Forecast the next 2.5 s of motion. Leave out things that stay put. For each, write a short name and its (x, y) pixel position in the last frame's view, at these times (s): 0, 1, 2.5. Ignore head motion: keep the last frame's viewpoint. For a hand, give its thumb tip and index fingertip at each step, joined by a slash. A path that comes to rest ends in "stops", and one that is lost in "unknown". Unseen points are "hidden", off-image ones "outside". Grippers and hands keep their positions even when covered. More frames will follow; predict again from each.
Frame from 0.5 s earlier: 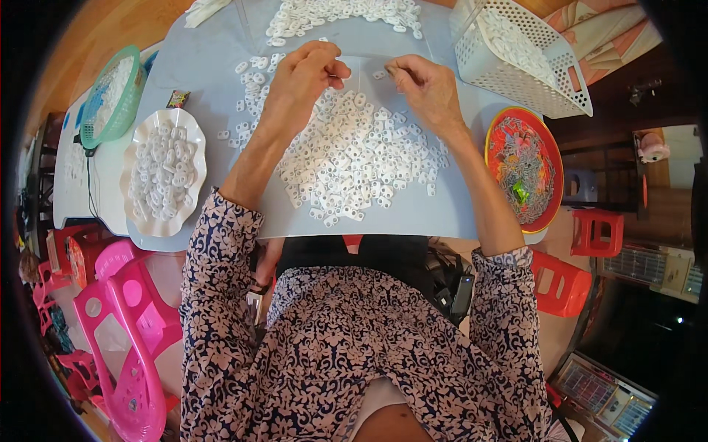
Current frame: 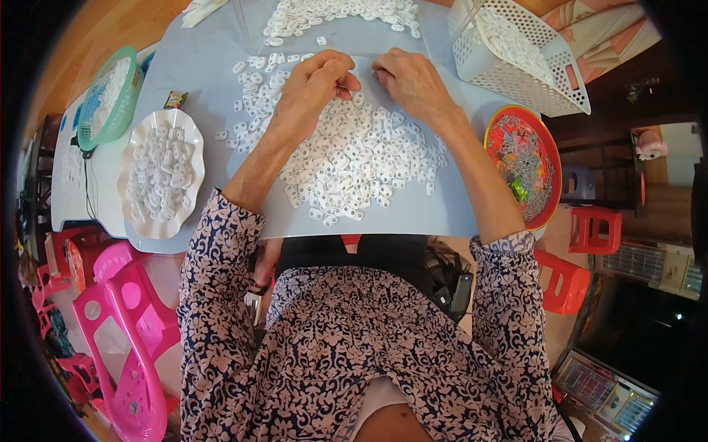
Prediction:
left hand: (342, 59)/(355, 69) (353, 63)/(361, 78) (367, 84)/(369, 100)
right hand: (385, 73)/(380, 69) (376, 67)/(373, 67) (371, 50)/(374, 60)

